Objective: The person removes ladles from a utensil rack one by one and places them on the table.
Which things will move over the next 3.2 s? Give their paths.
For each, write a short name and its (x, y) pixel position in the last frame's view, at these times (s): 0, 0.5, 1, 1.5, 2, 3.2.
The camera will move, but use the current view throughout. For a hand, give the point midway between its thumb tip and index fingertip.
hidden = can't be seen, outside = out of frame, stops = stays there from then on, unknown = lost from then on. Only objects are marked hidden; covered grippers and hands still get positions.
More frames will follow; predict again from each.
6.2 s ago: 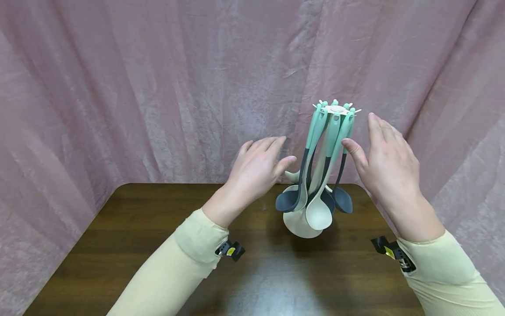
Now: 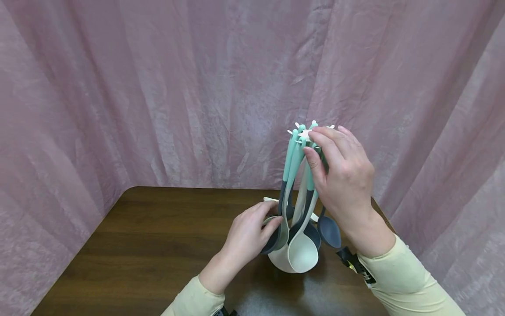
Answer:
gray ladle with mint handle: (282, 191) (282, 191) (278, 191) (274, 191) (273, 191) (257, 189)
left hand: (279, 212) (282, 214) (276, 215) (269, 215) (267, 215) (252, 216)
right hand: (304, 139) (307, 138) (309, 137) (311, 137) (313, 136) (316, 136)

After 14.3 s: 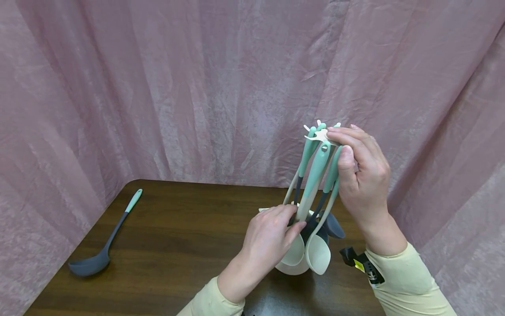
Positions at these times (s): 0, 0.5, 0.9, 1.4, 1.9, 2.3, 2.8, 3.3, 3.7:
left hand: (299, 218) (298, 221) (297, 222) (297, 222) (296, 222) (296, 222) (295, 221) (289, 218) unknown

